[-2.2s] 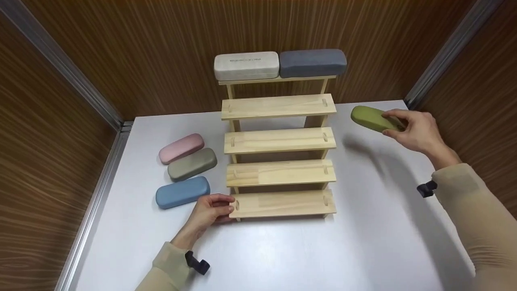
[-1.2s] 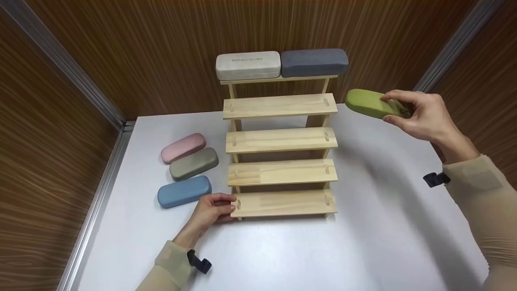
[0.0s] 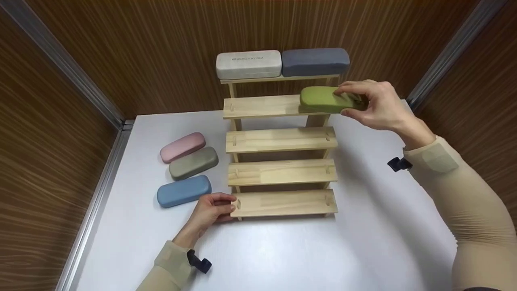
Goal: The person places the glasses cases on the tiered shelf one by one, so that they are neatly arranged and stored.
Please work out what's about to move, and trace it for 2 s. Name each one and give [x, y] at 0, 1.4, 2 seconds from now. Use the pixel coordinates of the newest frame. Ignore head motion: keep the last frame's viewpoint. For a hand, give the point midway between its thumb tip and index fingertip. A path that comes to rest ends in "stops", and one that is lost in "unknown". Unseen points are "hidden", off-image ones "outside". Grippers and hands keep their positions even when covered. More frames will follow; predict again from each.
lime green glasses case: [332, 99] [311, 99] [311, 99]
right hand: [344, 101] [321, 100] [320, 98]

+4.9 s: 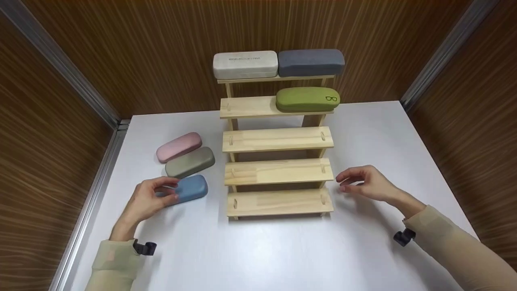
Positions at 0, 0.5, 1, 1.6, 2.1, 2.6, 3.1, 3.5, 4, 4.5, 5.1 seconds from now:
light blue glasses case: [181, 191] [181, 191] [180, 191] [181, 191] [181, 191] [181, 191] [181, 190] [179, 188] [178, 184] [180, 174] [182, 161]
left hand: [183, 187] [177, 190] [178, 193] [180, 192] [180, 192] [181, 192] [181, 191] [179, 189] [178, 184] [180, 177] [181, 161]
right hand: [343, 184] [336, 195] [331, 197] stops

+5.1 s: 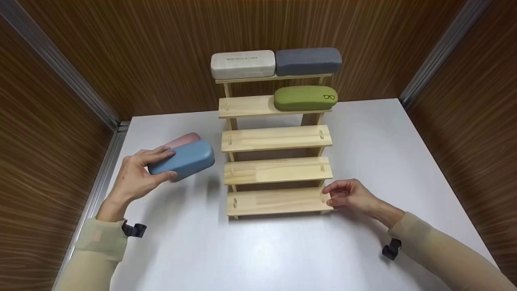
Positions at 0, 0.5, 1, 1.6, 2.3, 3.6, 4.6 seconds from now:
light blue glasses case: [181, 161] [185, 146] [192, 135] [201, 123] [217, 109] [239, 102] [243, 101]
left hand: [180, 161] [184, 148] [191, 137] [200, 124] [215, 110] [238, 103] [241, 102]

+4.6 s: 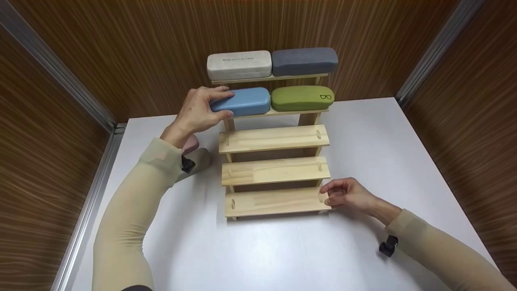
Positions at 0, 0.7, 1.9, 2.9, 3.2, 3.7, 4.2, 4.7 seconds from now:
left hand: [238, 102] [233, 103] [203, 111] [194, 130] [193, 136] [190, 147] [188, 156] [186, 162]

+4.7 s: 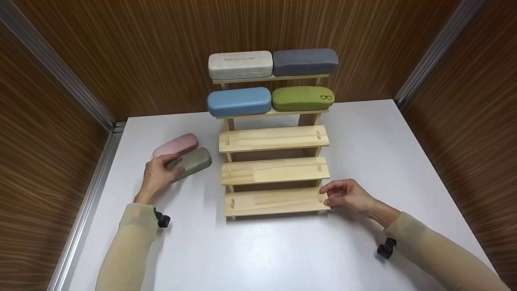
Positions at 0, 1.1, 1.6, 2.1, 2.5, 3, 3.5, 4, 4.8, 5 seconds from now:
grey-green glasses case: [188, 164] [187, 164] [187, 163] [187, 163] [187, 163] [186, 163] [184, 162] [181, 159] [181, 156] [181, 155]

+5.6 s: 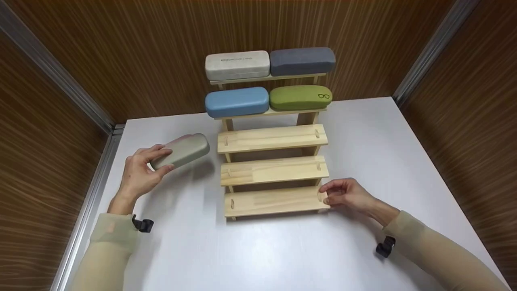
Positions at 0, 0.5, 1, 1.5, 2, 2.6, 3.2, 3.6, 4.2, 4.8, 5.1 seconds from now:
grey-green glasses case: [179, 152] [179, 149] [183, 147] [191, 145] [201, 142] [212, 140] [225, 139] [234, 140] [251, 137] [269, 135] [278, 133]
left hand: [176, 156] [175, 153] [179, 152] [186, 150] [196, 147] [207, 144] [220, 143] [229, 144] [247, 140] [264, 136] [273, 135]

